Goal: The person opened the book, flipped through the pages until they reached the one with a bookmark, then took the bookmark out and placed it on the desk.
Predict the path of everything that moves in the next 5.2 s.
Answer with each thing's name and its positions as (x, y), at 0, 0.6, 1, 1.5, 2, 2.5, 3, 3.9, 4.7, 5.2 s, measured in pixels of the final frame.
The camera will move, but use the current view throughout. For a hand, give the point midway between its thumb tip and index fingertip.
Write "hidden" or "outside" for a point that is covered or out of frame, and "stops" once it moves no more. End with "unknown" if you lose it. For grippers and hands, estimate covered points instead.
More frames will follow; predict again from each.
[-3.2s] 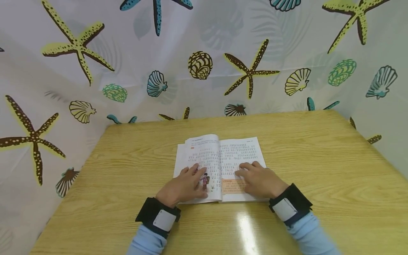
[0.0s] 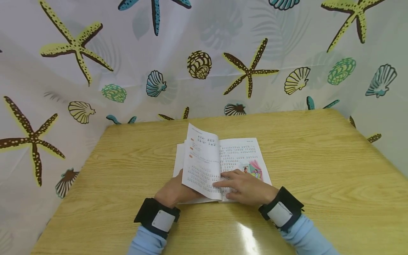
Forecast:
left hand: (209, 177) (205, 175) (205, 184) (210, 183) (208, 184) (208, 184) (207, 184) (208, 183) (203, 156) (209, 182)
right hand: (220, 187) (220, 187) (225, 181) (250, 174) (260, 169) (262, 172) (262, 163) (228, 179) stops

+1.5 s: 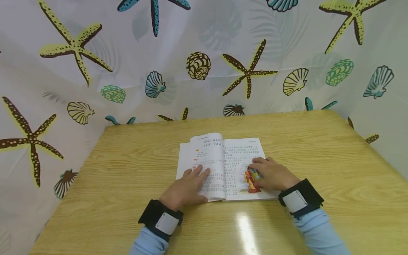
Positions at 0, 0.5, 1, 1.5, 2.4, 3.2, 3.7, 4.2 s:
left hand: (209, 183) (207, 184) (207, 184) (206, 185) (207, 184) (202, 156) (208, 182) unknown
right hand: (249, 175) (259, 170) (261, 173) (260, 164) (227, 180) (226, 180) (229, 179) (257, 171)

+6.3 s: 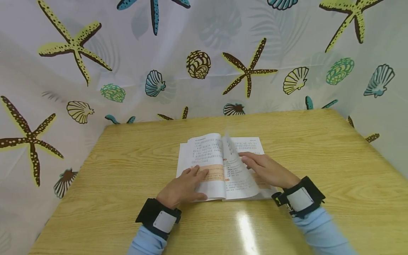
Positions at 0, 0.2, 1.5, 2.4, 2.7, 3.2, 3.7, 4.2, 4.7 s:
right hand: (239, 156) (226, 167) (222, 184) (257, 171) (259, 171) (264, 170) (266, 171) (265, 164) (232, 166)

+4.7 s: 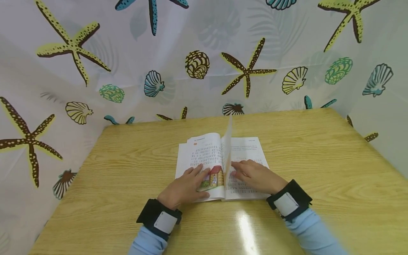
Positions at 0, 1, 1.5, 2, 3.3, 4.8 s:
left hand: (210, 180) (204, 158) (209, 179) unknown
right hand: (231, 166) (223, 179) (226, 177) (256, 170) (261, 164) (225, 183)

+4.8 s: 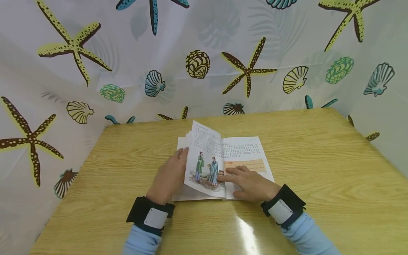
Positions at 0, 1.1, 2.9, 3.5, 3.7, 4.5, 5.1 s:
left hand: (190, 157) (210, 180) unknown
right hand: (225, 182) (244, 178) (263, 163) (247, 158) (236, 166) (224, 180) (223, 180)

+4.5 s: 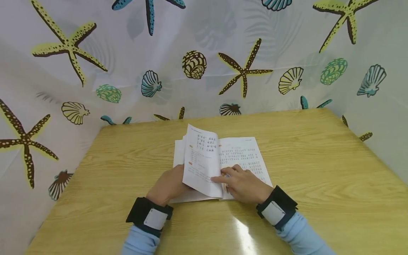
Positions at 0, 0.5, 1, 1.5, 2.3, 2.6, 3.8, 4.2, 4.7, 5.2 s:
right hand: (220, 180) (220, 180) (225, 177) (254, 169) (261, 171) (261, 171) unknown

